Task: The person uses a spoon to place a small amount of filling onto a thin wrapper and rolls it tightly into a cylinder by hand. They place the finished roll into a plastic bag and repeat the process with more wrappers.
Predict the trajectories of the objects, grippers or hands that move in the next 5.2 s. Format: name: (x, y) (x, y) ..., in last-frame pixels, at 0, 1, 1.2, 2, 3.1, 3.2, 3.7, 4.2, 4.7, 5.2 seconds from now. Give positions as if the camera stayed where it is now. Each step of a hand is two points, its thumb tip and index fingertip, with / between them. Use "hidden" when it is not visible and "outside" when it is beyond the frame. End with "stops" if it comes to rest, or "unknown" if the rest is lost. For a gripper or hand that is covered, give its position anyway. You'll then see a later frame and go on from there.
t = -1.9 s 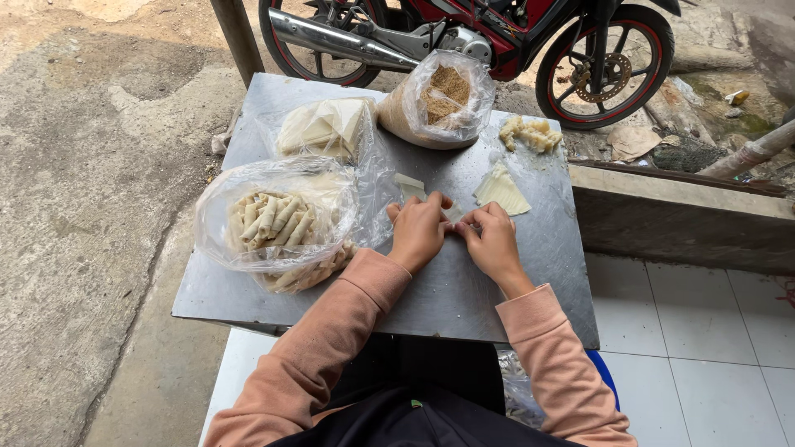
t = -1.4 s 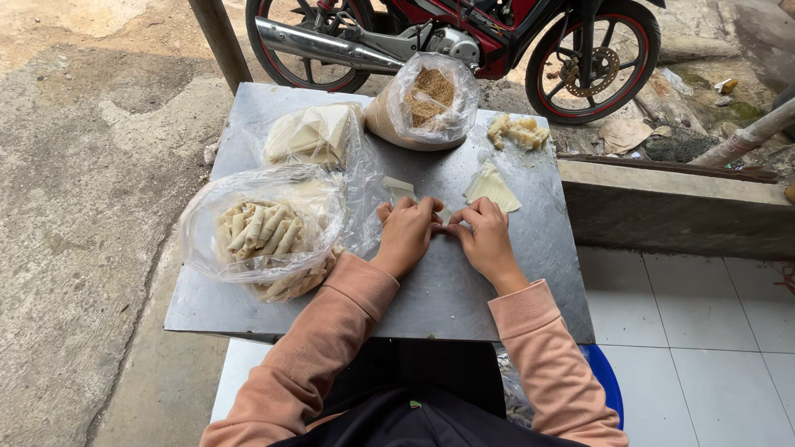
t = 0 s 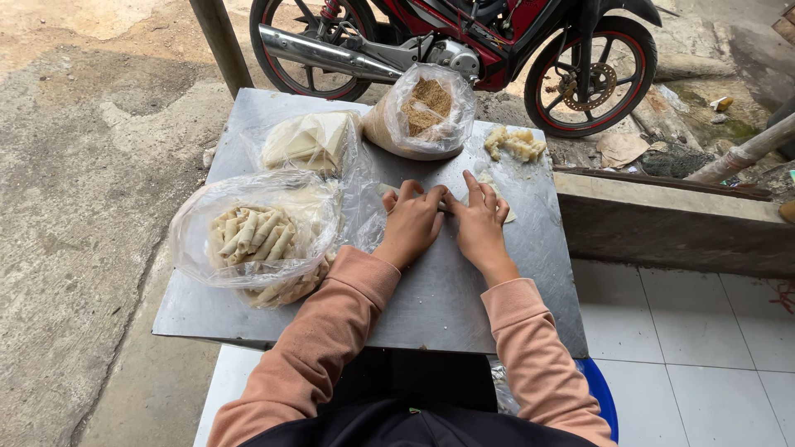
small clear plastic spoon: hidden hidden hidden (454, 121) (465, 114) (467, 112) (486, 188) (462, 235) (468, 239) (494, 167)
thin pale spring roll wrapper: (496, 199) (483, 204) (454, 202) (435, 217) stops
left hand: (436, 216)/(443, 190) (293, 225)/(251, 183) (392, 234)/(386, 201) (424, 237)/(424, 204) (419, 235)/(417, 199) (419, 235)/(417, 199) (414, 231)/(413, 197) (414, 230)/(414, 195) stops
right hand: (466, 219)/(445, 194) (501, 192)/(503, 195) (445, 215)/(447, 214) (451, 121)/(464, 114) (483, 101)/(477, 102) (489, 101)/(483, 101) (525, 182)/(514, 180) (489, 227)/(482, 223) (496, 236)/(490, 229) (524, 164)/(518, 159)

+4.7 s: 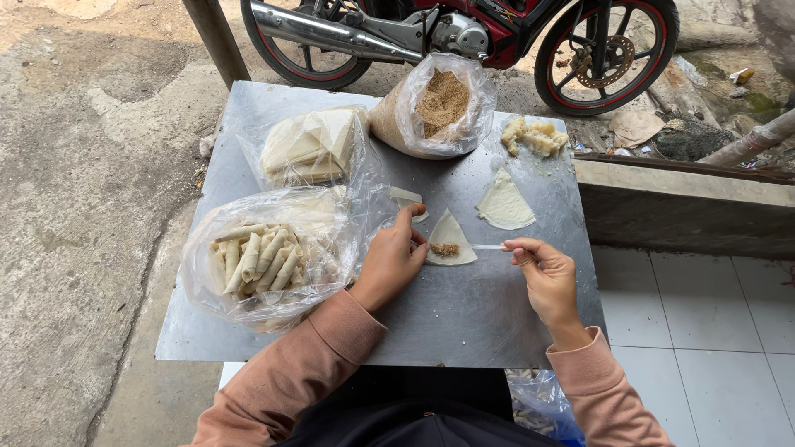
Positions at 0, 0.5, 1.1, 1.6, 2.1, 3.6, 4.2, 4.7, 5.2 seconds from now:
small clear plastic spoon: (479, 247) (509, 171) (497, 165) (497, 165) (497, 165) (497, 165) (497, 165) (497, 165) hidden
left hand: (424, 245)/(420, 208) (425, 241)/(423, 206) (441, 250)/(435, 209) (438, 248)/(434, 208) (439, 248)/(435, 208) (433, 250)/(436, 234) (434, 241)/(441, 226) (437, 252)/(441, 230) (439, 234)/(436, 216)
right hand: (514, 250)/(507, 242) (548, 176)/(540, 169) (470, 250)/(477, 234) (464, 259)/(473, 237) (451, 258)/(451, 241) (444, 253)/(447, 248) (447, 247)/(450, 245) (448, 253)/(451, 247) (447, 237)/(452, 234)

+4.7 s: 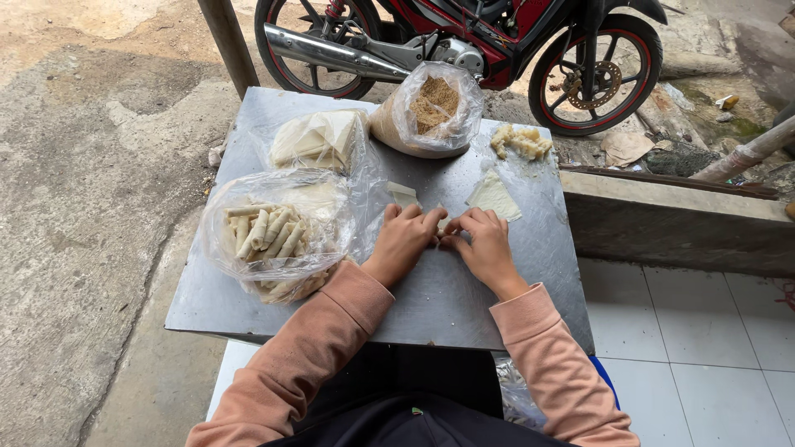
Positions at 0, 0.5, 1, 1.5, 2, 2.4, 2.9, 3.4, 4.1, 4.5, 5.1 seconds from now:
thin pale spring roll wrapper: (442, 227) (441, 219) (441, 215) (440, 209) (441, 200) (443, 198) (398, 215) hidden hidden hidden hidden
thin pale spring roll wrapper: (493, 197) (493, 197) (493, 197) (493, 197) (493, 197) (493, 197) (492, 187) (486, 190) (446, 225) stops
left hand: (436, 236)/(440, 215) (438, 220)/(435, 203) (441, 214)/(433, 202) (436, 207)/(437, 194) (432, 205)/(442, 183) (441, 199)/(440, 176) (399, 232)/(378, 179) (397, 241)/(393, 203) (420, 221)/(418, 192) stops
right hand: (446, 237)/(449, 231) (445, 224)/(450, 222) (447, 216)/(453, 213) (448, 210)/(448, 209) (453, 207)/(439, 196) (478, 204)/(473, 181) (481, 203)/(485, 204) (491, 185)/(491, 184) (475, 213)/(486, 192) (503, 210)/(483, 207) (502, 201)/(505, 182)

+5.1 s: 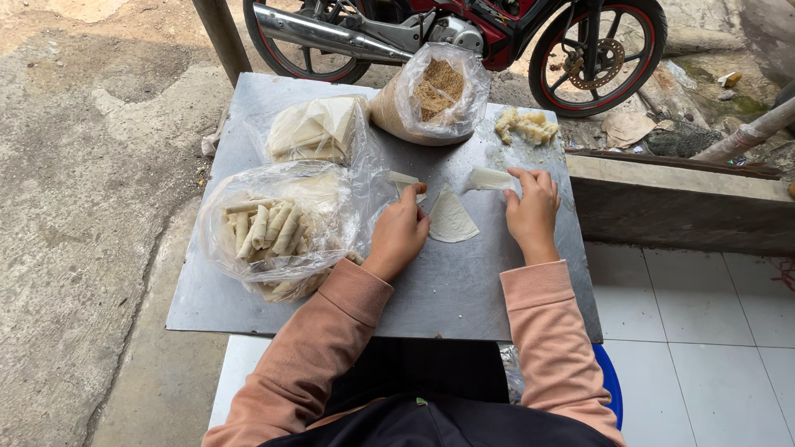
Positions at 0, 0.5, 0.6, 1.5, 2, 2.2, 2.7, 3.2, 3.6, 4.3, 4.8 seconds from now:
small clear plastic spoon: (499, 159) (499, 159) (499, 159) (493, 154) (448, 96) (443, 82) (441, 76) (456, 85) (472, 86) (476, 208) (470, 221)
thin pale spring roll wrapper: (489, 180) (472, 181) (476, 187) (482, 189) stops
right hand: (508, 193)/(511, 173) (493, 185)/(490, 181) (500, 182)/(497, 176) (490, 159)/(496, 149) (450, 102)/(457, 87) (448, 71)/(450, 76) (452, 56)/(449, 60) (471, 72)/(465, 77) (506, 75)/(492, 81) (516, 200)/(502, 201) (498, 214)/(490, 212)

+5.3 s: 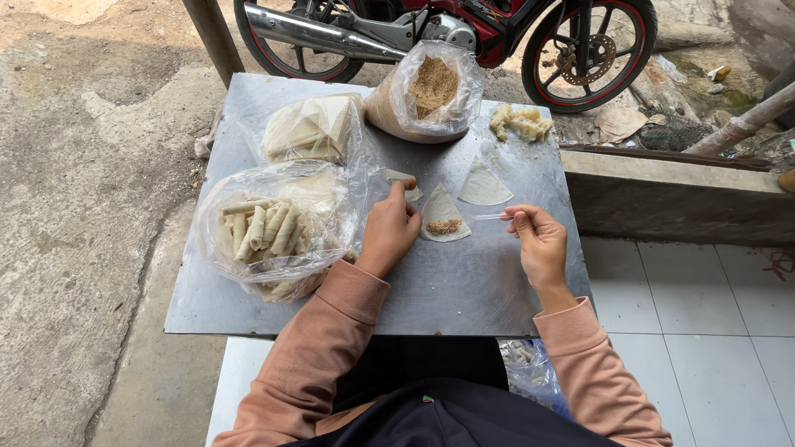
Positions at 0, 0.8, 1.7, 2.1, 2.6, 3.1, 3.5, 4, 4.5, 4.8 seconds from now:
small clear plastic spoon: (489, 217) (470, 146) (492, 155) (492, 155) (492, 155) (492, 155) (492, 155) (492, 155) hidden hidden
left hand: (418, 213)/(411, 184) (430, 224)/(428, 188) (434, 225)/(430, 187) (435, 225)/(432, 188) (430, 231)/(440, 199) (432, 221)/(435, 198) (435, 233)/(437, 200) (431, 217)/(429, 192) (432, 218)/(444, 198) (433, 215)/(426, 187)
right hand: (517, 212)/(507, 211) (469, 145)/(471, 137) (460, 232)/(474, 227) (448, 230)/(451, 218) (444, 234)/(438, 222) (438, 231)/(437, 222) (443, 226)/(439, 222) (438, 222)/(442, 218) (440, 231)/(445, 224) (440, 218)/(442, 216)

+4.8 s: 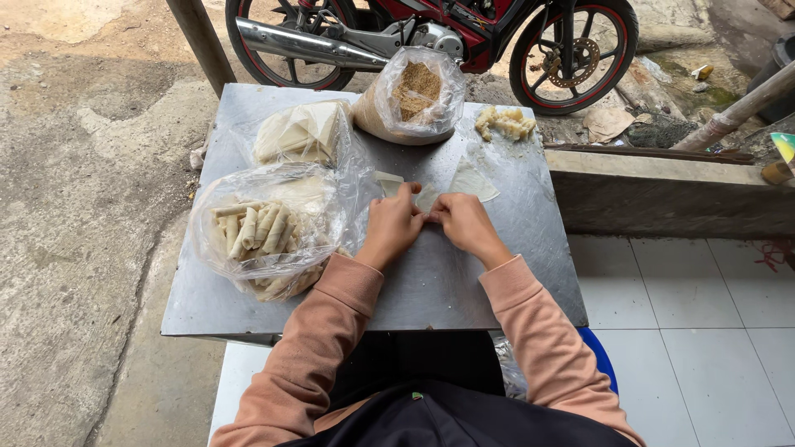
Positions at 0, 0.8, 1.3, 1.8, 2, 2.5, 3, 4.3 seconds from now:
thin pale spring roll wrapper: (426, 202) (427, 200) (432, 208) (433, 197) (432, 198) (431, 198) (435, 189) (461, 218)
left hand: (426, 213)/(419, 185) (427, 212)/(416, 193) (424, 215)/(429, 193) (424, 197)/(422, 180) (424, 196)/(426, 180) (417, 201)/(427, 179) (415, 197)/(431, 165) (457, 232)/(454, 180)
right hand: (433, 215)/(436, 213) (435, 214)/(440, 212) (436, 222)/(440, 215) (436, 199)/(440, 198) (440, 203)/(441, 201) (450, 203)/(434, 200) (448, 198)/(434, 180) (457, 191)/(463, 189)

